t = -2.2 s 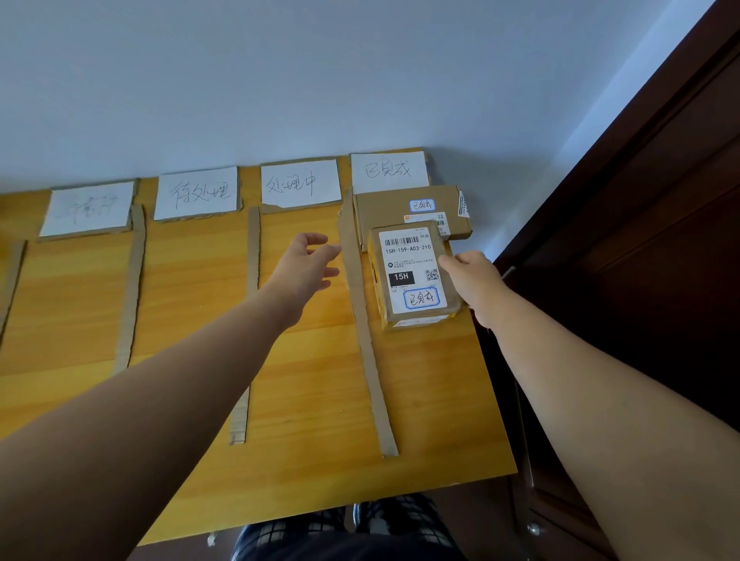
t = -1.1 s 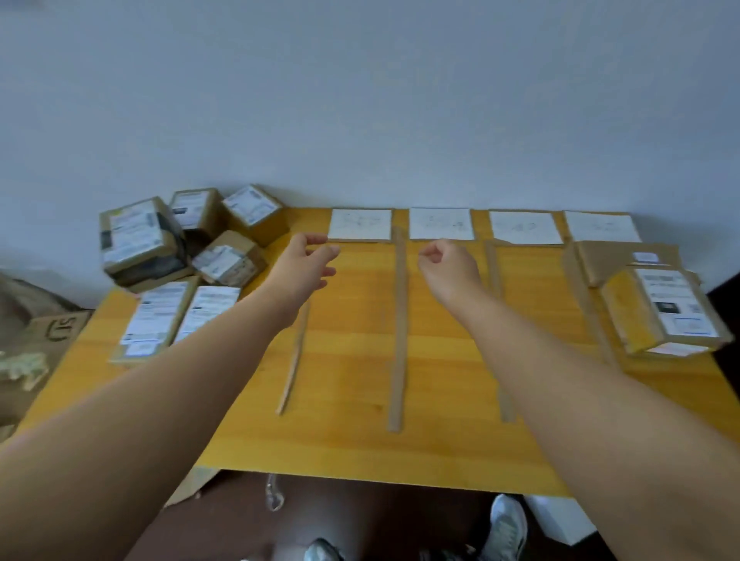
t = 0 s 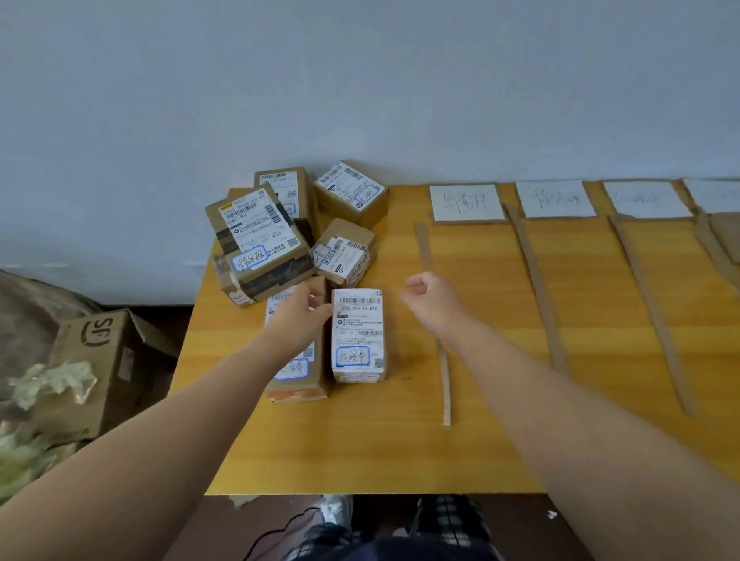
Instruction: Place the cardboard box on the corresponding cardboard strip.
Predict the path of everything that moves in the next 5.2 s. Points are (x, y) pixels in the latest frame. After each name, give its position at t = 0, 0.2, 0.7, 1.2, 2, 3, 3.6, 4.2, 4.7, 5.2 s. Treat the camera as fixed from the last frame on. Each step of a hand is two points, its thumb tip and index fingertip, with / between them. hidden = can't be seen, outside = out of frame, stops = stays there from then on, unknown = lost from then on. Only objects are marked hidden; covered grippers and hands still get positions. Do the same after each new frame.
small narrow cardboard box with full white label: (358, 334) (358, 334) (350, 328) (377, 251) (353, 204) (693, 239) outside (709, 260) (690, 244) (680, 243)
left hand: (330, 301)/(323, 291) (319, 307)/(317, 297) (309, 319)/(313, 312) (361, 266)/(350, 228) (328, 217)/(321, 183) (680, 226)/(642, 223) outside/(728, 221) (728, 229)/(726, 233) (704, 211)/(708, 221) (676, 197)/(674, 208)
right hand: (400, 289)/(403, 281) (372, 319)/(392, 303) (319, 354)/(386, 316) (338, 289)/(412, 246) (376, 202)/(389, 199) outside outside outside (708, 248)/outside (697, 236)/(730, 201)

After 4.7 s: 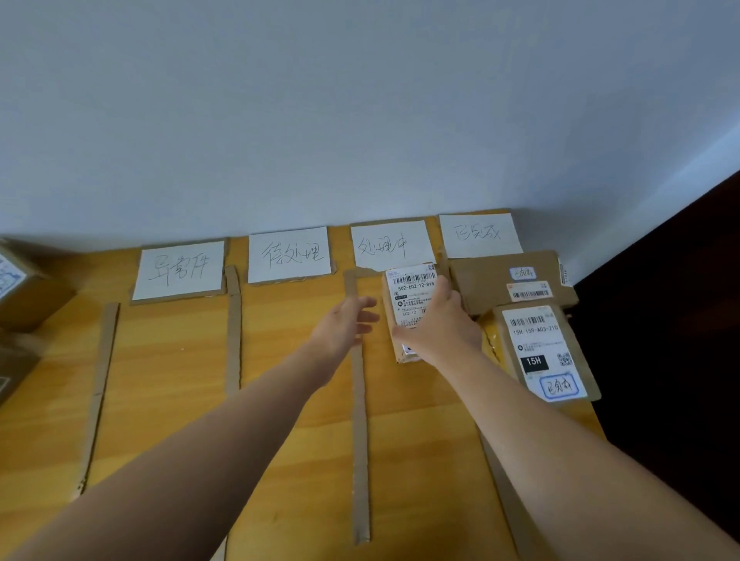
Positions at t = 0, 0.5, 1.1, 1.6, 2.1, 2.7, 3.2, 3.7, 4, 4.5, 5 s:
left hand: (358, 297)/(380, 301) (339, 277)/(355, 284) (316, 292)/(320, 286) (69, 360)/(92, 341) outside outside outside outside outside outside outside
right hand: (392, 329)/(439, 276) (383, 314)/(436, 260) (422, 286)/(431, 270) (208, 351)/(225, 318) outside outside outside outside outside outside outside

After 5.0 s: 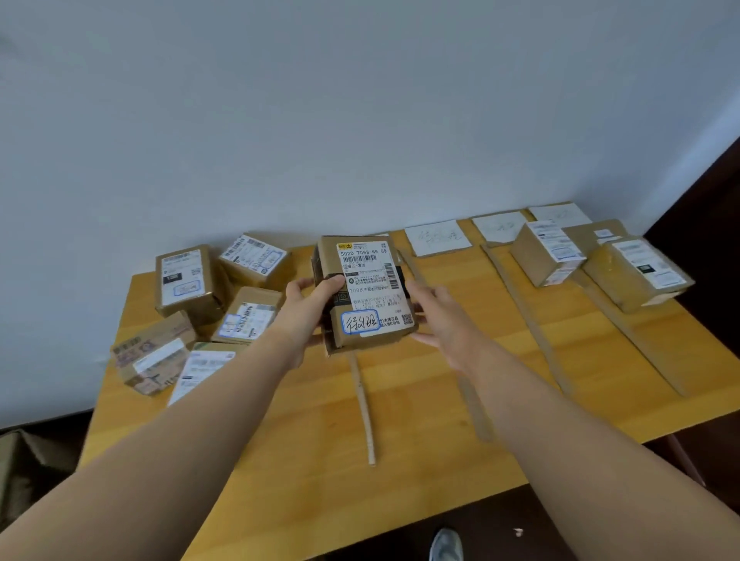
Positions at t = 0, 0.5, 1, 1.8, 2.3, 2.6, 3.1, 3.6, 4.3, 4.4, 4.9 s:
cardboard box with black tape: (364, 291) (447, 296) (462, 285) (471, 271) (466, 266) stops
long cardboard box with orange tape: (203, 372) (203, 372) (203, 372) (203, 372) (203, 372) (203, 372) (203, 372) (203, 372) (233, 413) (248, 416) (281, 366)
left hand: (341, 276)/(320, 279) (434, 284)/(407, 290) (440, 270)/(435, 283) (448, 268)/(451, 266) (437, 261)/(440, 262) (432, 260)/(436, 259) (410, 257)/(413, 258) (274, 306)/(279, 303) (204, 370)/(212, 383) (212, 371)/(220, 386) (242, 331)/(246, 340)
right hand: (404, 281)/(407, 290) (518, 271)/(514, 278) (479, 268)/(478, 277) (485, 260)/(485, 262) (480, 254)/(483, 253) (482, 249)/(488, 244) (479, 248)/(481, 236) (348, 309)/(352, 299) (245, 382)/(258, 382) (248, 389)/(263, 396) (286, 348)/(301, 343)

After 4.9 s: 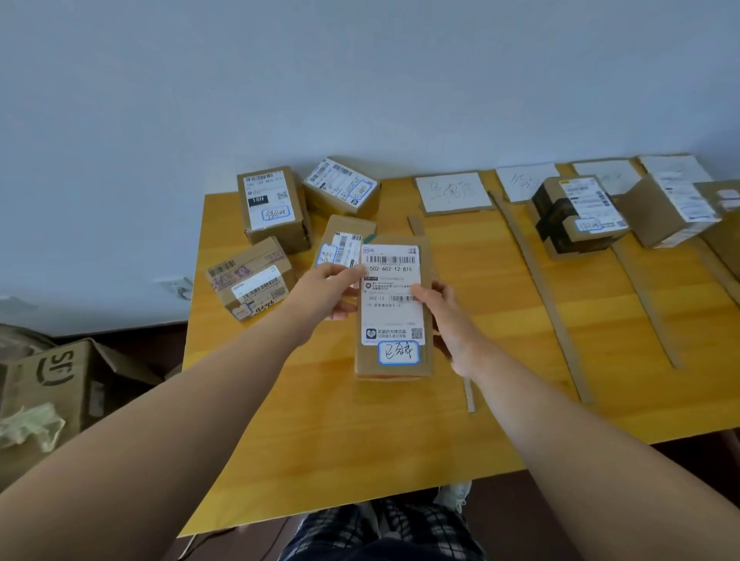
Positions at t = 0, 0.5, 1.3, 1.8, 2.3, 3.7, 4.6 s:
long cardboard box with orange tape: (393, 307) (416, 257) (525, 232) outside outside outside outside
left hand: (364, 266)/(359, 276) (363, 231)/(362, 240) (512, 211)/(491, 223) outside outside outside outside
right hand: (409, 288)/(416, 284) (442, 235)/(448, 237) (578, 211)/(572, 214) outside outside outside outside

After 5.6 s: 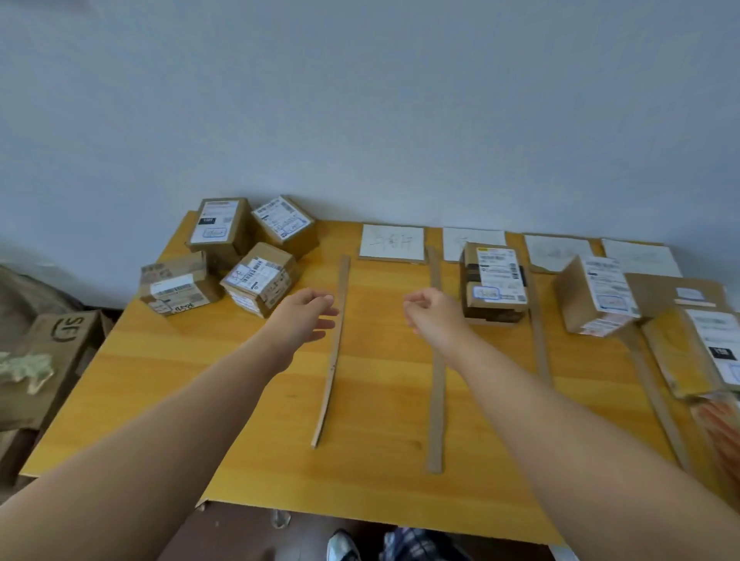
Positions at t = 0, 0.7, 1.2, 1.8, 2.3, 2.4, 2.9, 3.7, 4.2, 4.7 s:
small cardboard box with tag marked 异常: (259, 279) (259, 279) (275, 273) (293, 276) (313, 244) (313, 243) (315, 247) (374, 286) (394, 278) (394, 271)
left hand: (330, 294)/(336, 297) (267, 294)/(232, 263) (274, 289)/(235, 272) (259, 301)/(250, 250) (257, 270)/(258, 199) (257, 267)/(256, 197) (260, 254)/(257, 197) (339, 266)/(343, 259) (368, 268)/(369, 259) (362, 260)/(359, 256)
right hand: (406, 301)/(402, 299) (317, 277)/(313, 275) (302, 287)/(301, 288) (296, 256)/(318, 263) (306, 232)/(333, 229) (306, 229)/(335, 227) (311, 235)/(338, 233) (381, 276)/(398, 272) (416, 265)/(421, 264) (417, 258)/(424, 259)

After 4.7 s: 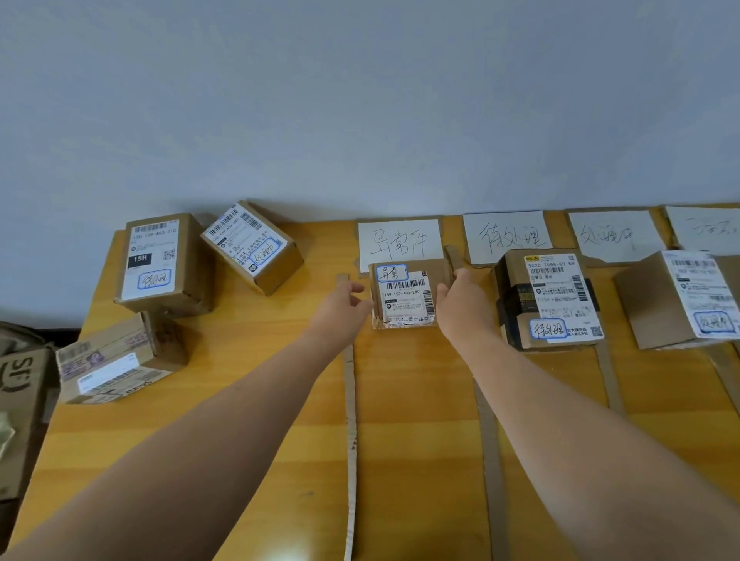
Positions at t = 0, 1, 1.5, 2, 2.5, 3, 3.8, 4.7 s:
small cardboard box with tag marked 处理中: (252, 246) (252, 246) (252, 246) (243, 245) (161, 249) (149, 291) (303, 321) (726, 429)
left hand: (370, 297)/(362, 285) (223, 304)/(226, 289) (174, 260)/(182, 250) (184, 258)/(192, 249) (114, 265)/(137, 245) (67, 313)/(94, 262) (234, 333)/(249, 291) (663, 434)/(616, 395)
right hand: (443, 282)/(451, 278) (315, 297)/(321, 268) (226, 289)/(280, 226) (230, 290)/(279, 231) (105, 331)/(199, 260) (161, 310)/(178, 303) (332, 364)/(349, 340) outside

